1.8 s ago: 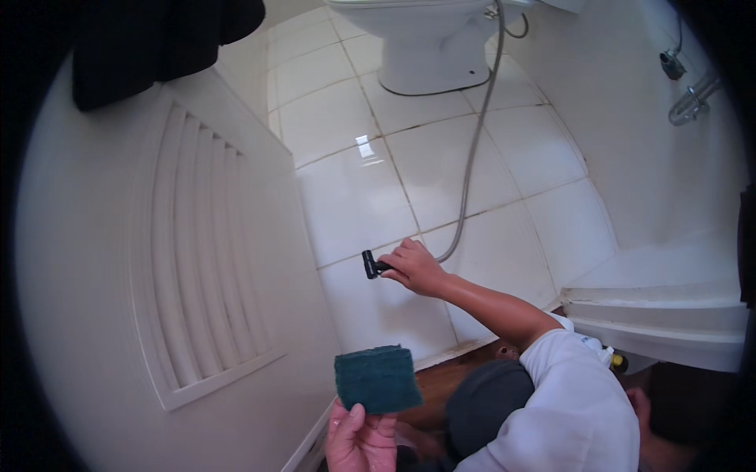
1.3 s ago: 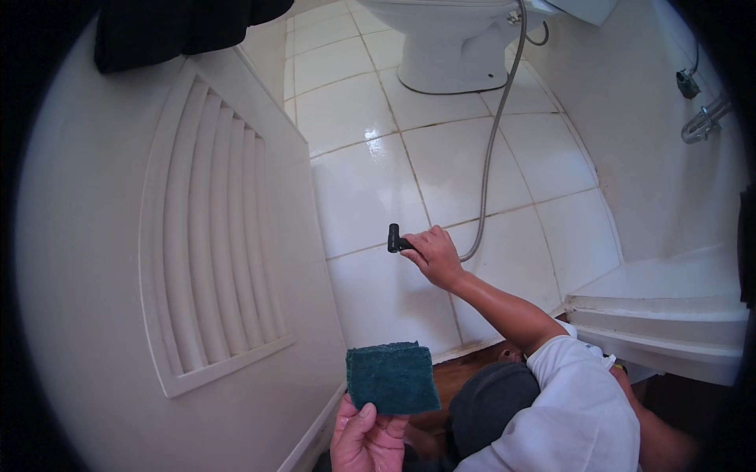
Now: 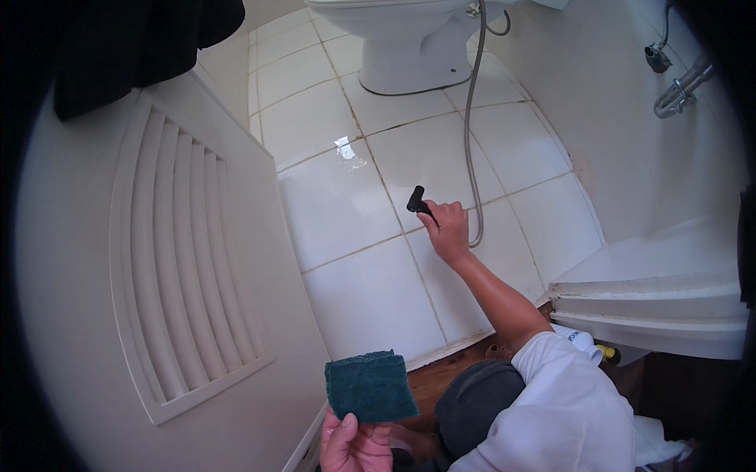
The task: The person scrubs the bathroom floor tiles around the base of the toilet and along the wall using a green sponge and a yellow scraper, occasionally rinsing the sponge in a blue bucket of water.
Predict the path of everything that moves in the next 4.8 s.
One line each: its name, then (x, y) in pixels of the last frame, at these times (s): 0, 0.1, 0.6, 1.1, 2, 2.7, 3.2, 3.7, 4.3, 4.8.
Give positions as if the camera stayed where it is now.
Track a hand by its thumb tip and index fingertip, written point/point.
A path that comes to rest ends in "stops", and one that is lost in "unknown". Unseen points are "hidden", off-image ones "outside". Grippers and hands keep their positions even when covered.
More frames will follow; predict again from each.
black bidet sprayer with metal hose: (421, 205) (429, 199) (411, 207) (395, 223) (380, 246) (410, 156) (444, 98) (449, 112) (457, 160) (452, 169)
dark green scouring pad: (370, 387) (371, 387) (368, 386) (371, 388) (371, 391) (366, 246) (316, 130) hidden hidden hidden
left hand: (350, 422)/(348, 410) (351, 421)/(348, 407) (349, 422)/(346, 406) (353, 422)/(350, 403) (353, 424)/(350, 410) (348, 251)/(346, 244) (311, 122)/(307, 124) (374, 66)/(373, 65) (366, 59)/(367, 59) (369, 51)/(368, 48)
right hand: (420, 215)/(427, 204) (427, 209)/(433, 198) (415, 220)/(417, 202) (402, 235)/(400, 215) (390, 255)/(385, 240) (414, 164)/(412, 158) (448, 107)/(440, 102) (449, 118)/(448, 122) (456, 164)/(460, 161) (450, 173)/(454, 167)

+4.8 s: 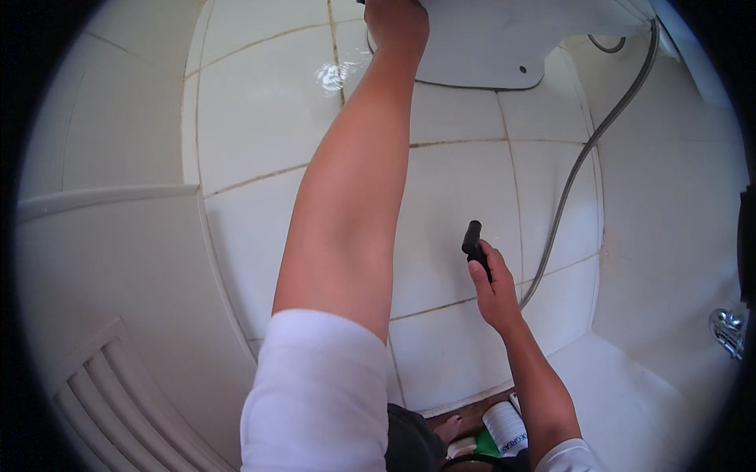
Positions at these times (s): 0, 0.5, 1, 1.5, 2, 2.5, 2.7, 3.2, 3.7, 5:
black bidet sprayer with metal hose: (475, 248) (472, 258) (375, 296) (340, 341) (341, 375) (371, 365) (332, 386) (315, 399) (309, 411) (339, 435)
dark green scouring pad: hidden (349, 142) (369, 313) (307, 341) (293, 328) (305, 322) (302, 327) (301, 326) (304, 326) (273, 302)
left hand: outside (346, 163)/(349, 149) (354, 315)/(352, 314) (295, 350)/(298, 345) (284, 335)/(286, 324) (298, 329)/(302, 318) (294, 334)/(296, 325) (296, 331)/(296, 321) (297, 331)/(297, 323) (259, 302)/(256, 290)
right hand: (472, 260)/(477, 239) (477, 276)/(475, 246) (387, 311)/(379, 281) (356, 358)/(346, 339) (354, 389)/(346, 370) (378, 377)/(376, 356) (346, 397)/(338, 378) (333, 409)/(323, 393) (331, 415)/(315, 408) (347, 440)/(344, 428)

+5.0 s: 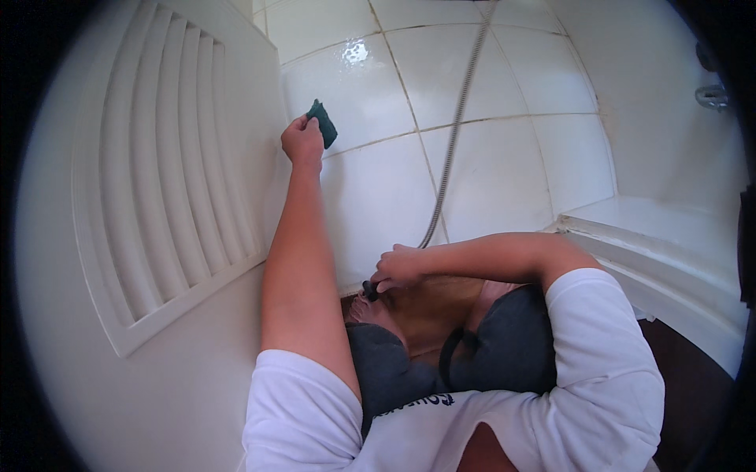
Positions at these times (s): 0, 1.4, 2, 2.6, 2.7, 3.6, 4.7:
black bidet sprayer with metal hose: (373, 288) (540, 175) (523, 247) (520, 224) (523, 216) (608, 185) (572, 161)
dark green scouring pad: (321, 124) (344, 169) (340, 172) stops
left hand: (311, 119)/(309, 117) (337, 150)/(342, 153) (334, 154)/(338, 158) (335, 154)/(338, 160) (336, 154)/(340, 160) stops
right hand: (382, 291)/(379, 284) (545, 185)/(543, 170) (529, 255)/(533, 250) (527, 233)/(531, 226) (529, 227)/(533, 221) (611, 184)/(614, 190) (578, 171)/(575, 161)

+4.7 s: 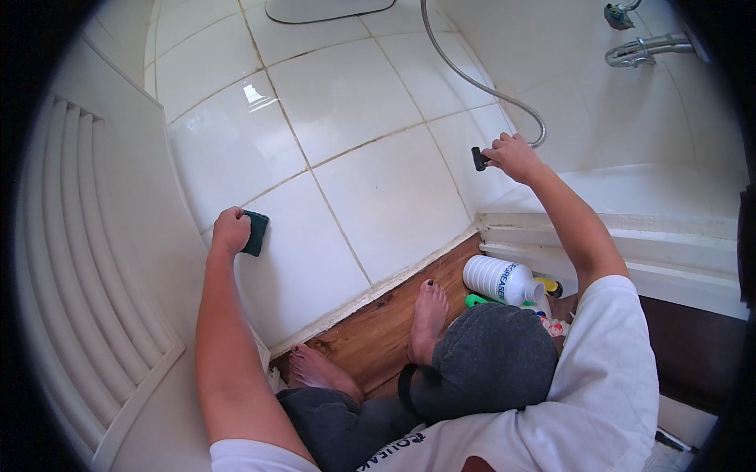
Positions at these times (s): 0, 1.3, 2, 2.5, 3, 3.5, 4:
black bidet sprayer with metal hose: (483, 158) (326, 216) (350, 265) (344, 288) (285, 315) (317, 157) (349, 180)
dark green scouring pad: (253, 232) (240, 225) (224, 215) (218, 199) stops
left hand: (243, 217)/(245, 217) (231, 213)/(232, 211) (217, 205)/(213, 202) (210, 197)/(207, 194) stops
right hand: (491, 167)/(487, 158) (337, 228)/(332, 217) (363, 268)/(353, 260) (357, 296)/(350, 288) (298, 314)/(291, 306) (320, 171)/(320, 164) (356, 192)/(355, 181)

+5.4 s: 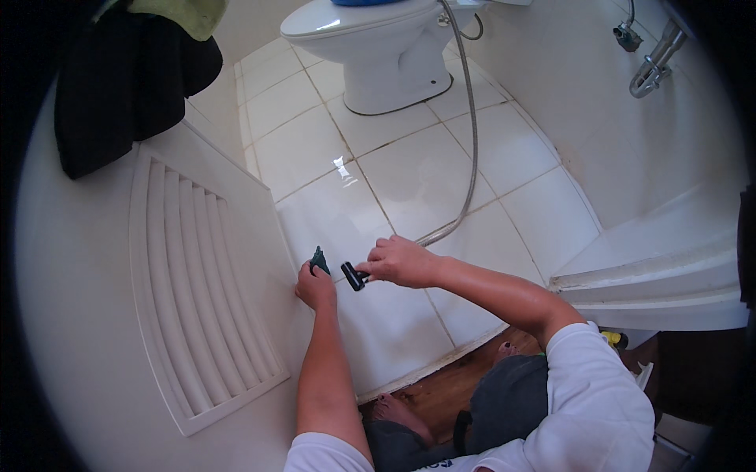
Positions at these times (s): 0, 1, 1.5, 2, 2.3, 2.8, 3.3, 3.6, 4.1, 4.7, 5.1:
black bidet sprayer with metal hose: (358, 276) (423, 266) (548, 266) stops
dark green scouring pad: (320, 262) (311, 270) (308, 272) (306, 272) (298, 274) (322, 272) (295, 279) (298, 277) (304, 287) (350, 265) (378, 243)
blue plastic bucket: (366, 2) (366, 2) (366, 2) (366, 2) (366, 2) (366, 2) (366, 2) (366, 2) (366, 2) (366, 2) outside
left hand: (315, 267)/(309, 262) (303, 270)/(296, 265) (301, 268)/(294, 264) (299, 268)/(290, 265) (296, 272)/(288, 267) (316, 268)/(310, 264) (289, 267)/(280, 254) (291, 266)/(283, 253) (296, 276)/(293, 259) (336, 260)/(334, 253) (368, 252)/(356, 242)
right hand: (374, 282)/(359, 271) (430, 280)/(429, 267) (520, 285)/(523, 276) (616, 384)/(624, 381) (627, 368)/(633, 366) (613, 357)/(620, 347) (603, 429)/(600, 436) (541, 436)/(537, 436) (597, 406)/(588, 405) (428, 13)/outside outside

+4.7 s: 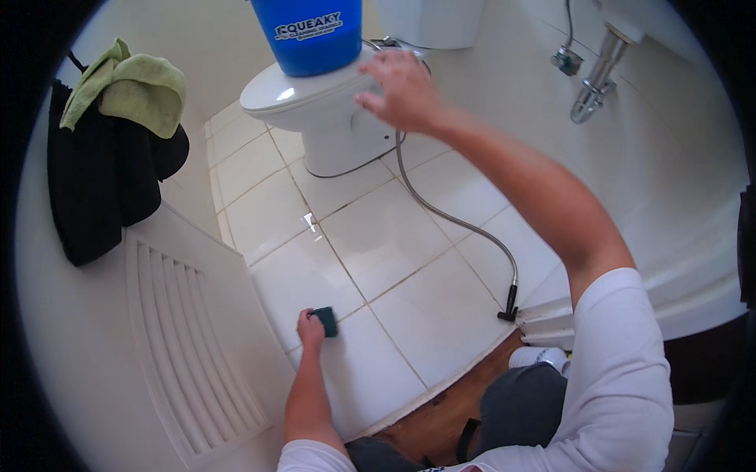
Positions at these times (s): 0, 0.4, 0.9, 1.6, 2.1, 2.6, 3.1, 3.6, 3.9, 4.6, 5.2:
dark green scouring pad: (324, 322) (347, 300) (350, 301) (341, 311) (339, 314) (337, 318) (338, 318) (338, 318) (341, 319) (344, 325) (340, 341)
blue plastic bucket: (310, 26) (317, 36) (342, 35) (485, 190) (515, 199) (523, 206) stops
dark green scouring pad: hidden hidden hidden hidden hidden hidden hidden hidden hidden (478, 337) (466, 353)
left hand: (310, 318)/(307, 312) (338, 308)/(327, 300) (339, 309)/(329, 300) (329, 313)/(319, 305) (330, 317)/(320, 312) (326, 319)/(317, 314) (326, 319)/(318, 314) (326, 320)/(317, 314) (326, 319)/(316, 315) (332, 327)/(319, 326) (349, 345)/(319, 344)
right hand: (359, 97)/(367, 77) outside outside (475, 150)/(509, 146) (509, 207)/(530, 213) (507, 219)/(508, 209) (512, 205)/(512, 197) (522, 243)/(522, 240) (515, 205)/(520, 203) (475, 335)/(474, 329) (467, 360)/(465, 346)

